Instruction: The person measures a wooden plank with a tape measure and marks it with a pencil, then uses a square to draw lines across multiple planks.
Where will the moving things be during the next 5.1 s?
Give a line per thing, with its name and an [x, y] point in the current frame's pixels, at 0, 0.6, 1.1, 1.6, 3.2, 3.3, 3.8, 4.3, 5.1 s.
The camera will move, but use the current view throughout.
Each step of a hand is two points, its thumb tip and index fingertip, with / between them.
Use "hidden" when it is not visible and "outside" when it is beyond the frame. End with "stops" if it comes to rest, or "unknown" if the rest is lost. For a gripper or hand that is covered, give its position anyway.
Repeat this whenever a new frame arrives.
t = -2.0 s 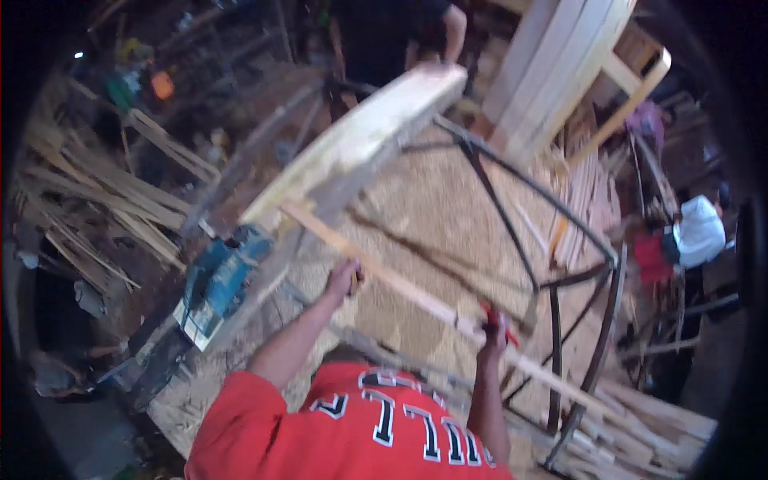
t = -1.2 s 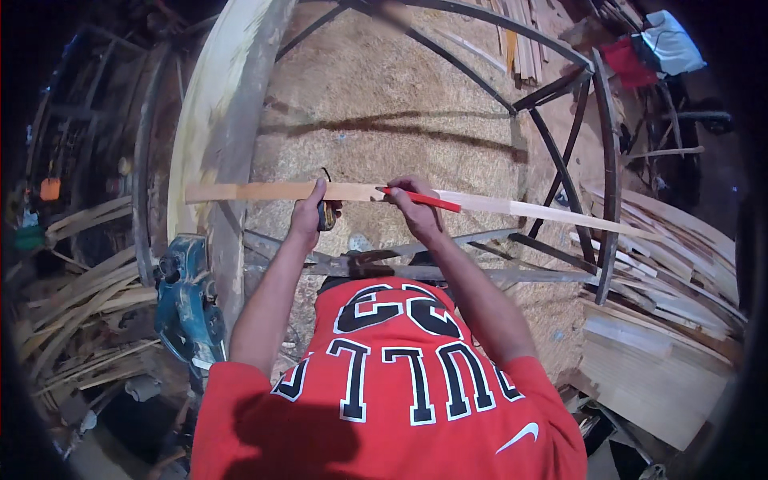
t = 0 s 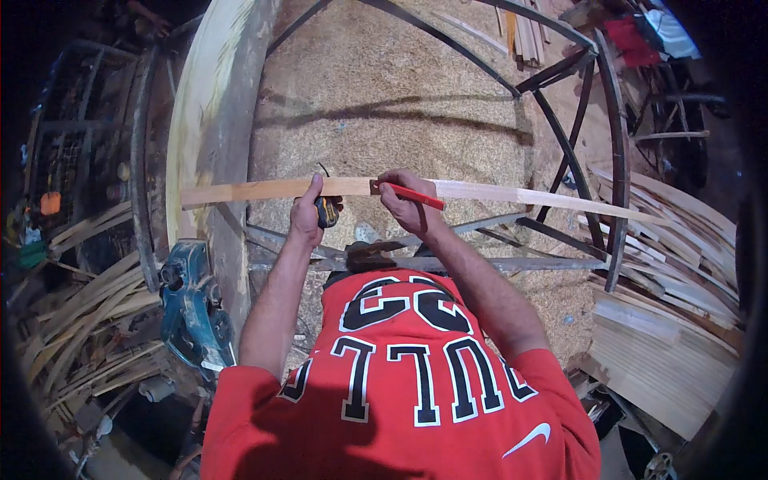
red carpenter pencil: [410, 194] [409, 194] [408, 193] [408, 192] [404, 196] [402, 198] [474, 198] [413, 232] [390, 217]
black and yellow tape measure: [325, 211] [328, 211] [326, 209] [327, 207] [326, 208] [326, 207] [308, 209] [366, 249] [370, 242]
left hand: [315, 175]/[331, 184] [316, 177]/[333, 187] [316, 174]/[332, 184] [316, 172]/[331, 182] [314, 175]/[331, 184] [314, 173]/[330, 182] [292, 176]/[311, 185] [374, 253]/[369, 234] [385, 254]/[380, 237]
right hand: [381, 188]/[383, 182] [381, 188]/[383, 182] [380, 186]/[381, 180] [379, 185]/[380, 178] [378, 188]/[381, 179] [377, 189]/[379, 179] [448, 207]/[442, 208] [408, 247]/[401, 239] [378, 254]/[386, 255]

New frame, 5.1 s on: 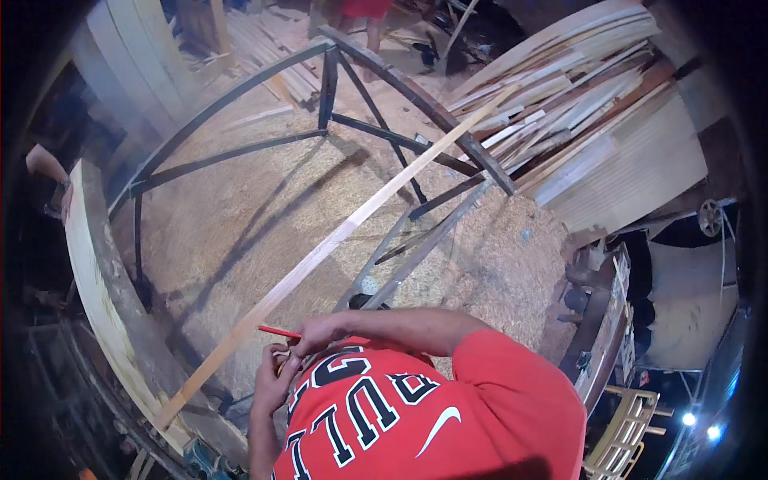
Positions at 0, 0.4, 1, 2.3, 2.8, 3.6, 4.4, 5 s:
red carpenter pencil: [281, 332] [319, 264] [294, 249] [266, 263] [262, 269] [261, 274] [310, 260] [302, 277]
black and yellow tape measure: [283, 360] [237, 393] [202, 367] [211, 353] [209, 354] [210, 358] stops
left hand: [297, 360]/[287, 350] [245, 394]/[240, 388] [207, 363]/[204, 362] [215, 350]/[212, 349] [212, 352]/[212, 350] stops
right hand: [296, 363]/[303, 357] [315, 286]/[314, 282] [294, 274]/[302, 274] [275, 287]/[281, 284] [271, 291]/[275, 287] [269, 293]/[273, 290] [296, 253]/[288, 266] [282, 288]/[283, 282]

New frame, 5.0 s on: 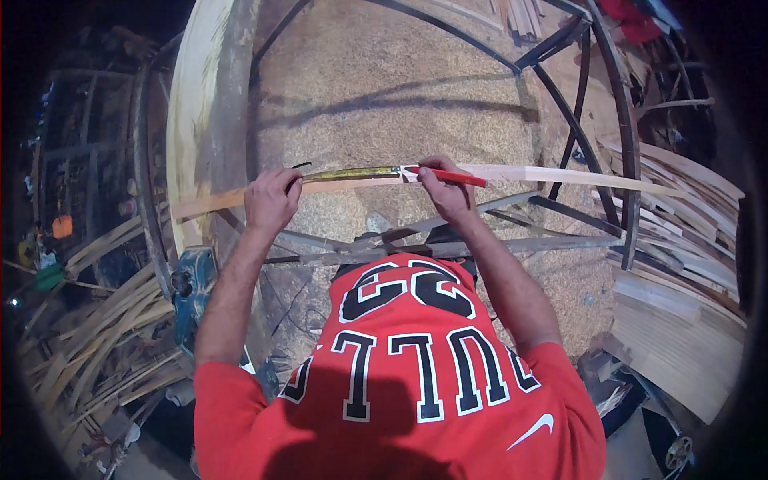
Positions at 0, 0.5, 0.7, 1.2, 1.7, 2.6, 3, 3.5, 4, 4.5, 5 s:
red carpenter pencil: [448, 175] [434, 180] [432, 181] [433, 179] [463, 162] [521, 151] [517, 151] [512, 151] [516, 151] [537, 157] [488, 169]
black and yellow tape measure: [289, 184] [290, 185] [291, 184] [293, 185] [292, 182] [264, 187] [271, 184] stops
left hand: [297, 181]/[296, 178] [298, 182]/[296, 179] [303, 181]/[297, 180] [300, 182]/[298, 177] [300, 179]/[297, 175] [271, 185]/[268, 184] [280, 181]/[276, 178] [284, 181]/[277, 179] stops
right hand: [421, 170]/[424, 165] [411, 174]/[414, 167] [409, 175]/[412, 167] [411, 173]/[412, 166] [436, 162]/[432, 158] [520, 164]/[519, 163] [519, 170]/[521, 165] [513, 171]/[517, 165] [516, 171]/[518, 166] [527, 166]/[527, 155] [482, 177]/[474, 166]

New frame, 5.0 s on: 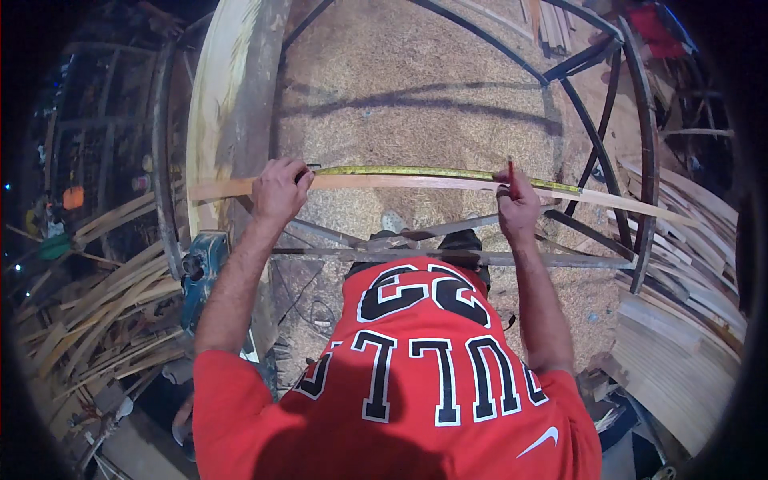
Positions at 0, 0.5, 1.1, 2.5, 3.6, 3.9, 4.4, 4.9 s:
red carpenter pencil: [512, 180] [508, 185] [452, 208] [431, 210] [448, 211] [458, 215] [454, 215] [451, 215]
right hand: [506, 188]/[500, 176] [495, 193]/[489, 184] [423, 198]/[418, 189] [410, 195]/[411, 180] [430, 194]/[433, 182] stops

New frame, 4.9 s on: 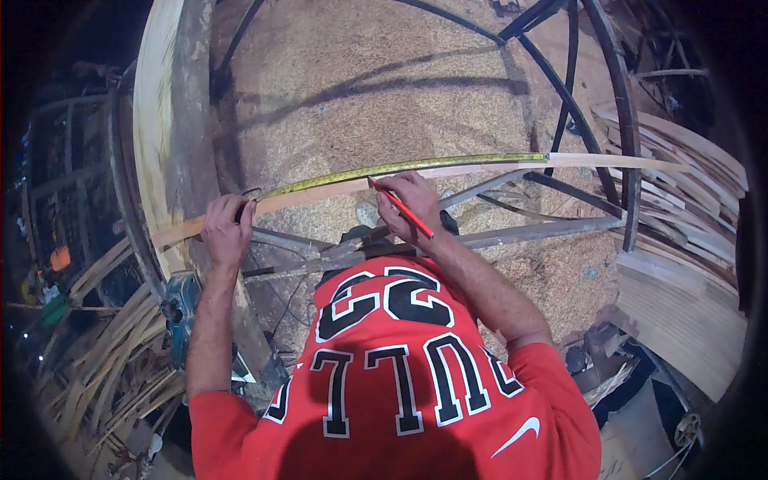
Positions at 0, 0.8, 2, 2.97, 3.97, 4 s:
red carpenter pencil: [404, 210] [406, 208] [408, 198] [406, 198] [397, 202] [388, 204]
right hand: [381, 197]/[380, 182] [382, 195]/[380, 182] [384, 186]/[384, 176] [383, 186]/[382, 176] [366, 197]/[367, 185] [360, 200]/[360, 187]

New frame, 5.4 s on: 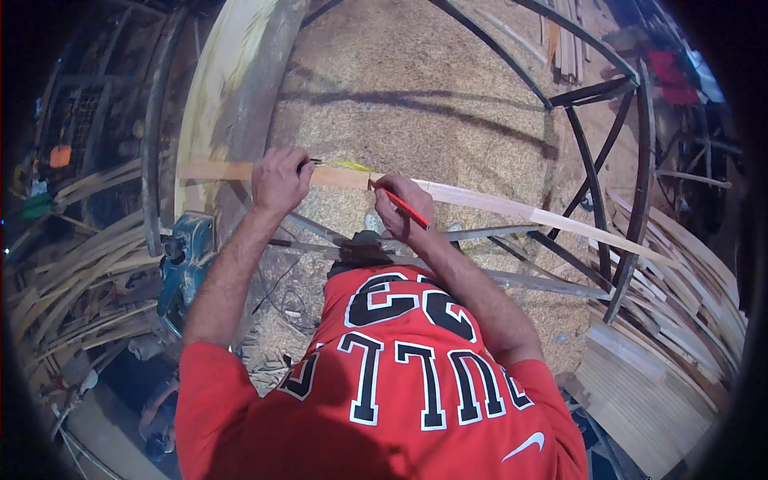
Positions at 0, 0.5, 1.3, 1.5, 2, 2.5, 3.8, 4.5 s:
red carpenter pencil: [401, 205] [442, 227] [447, 227] [449, 231] [452, 228] [497, 237] [563, 217] [558, 213]
black and yellow tape measure: [300, 166] [298, 166] [254, 141] [246, 137] [243, 140] [325, 193] [296, 167] [296, 170]
left hand: [309, 165]/[303, 164] [307, 162]/[301, 161] [259, 141]/[254, 137] [253, 138]/[247, 133] [253, 138]/[247, 135] [341, 199]/[331, 193] [307, 168]/[301, 163] [308, 168]/[304, 165]
right hand: [379, 191]/[383, 183] [415, 226]/[413, 230] [446, 241]/[440, 231] [444, 242]/[440, 233] [447, 238]/[444, 231] [482, 232]/[474, 235] [543, 208]/[540, 215] [539, 208]/[535, 216]

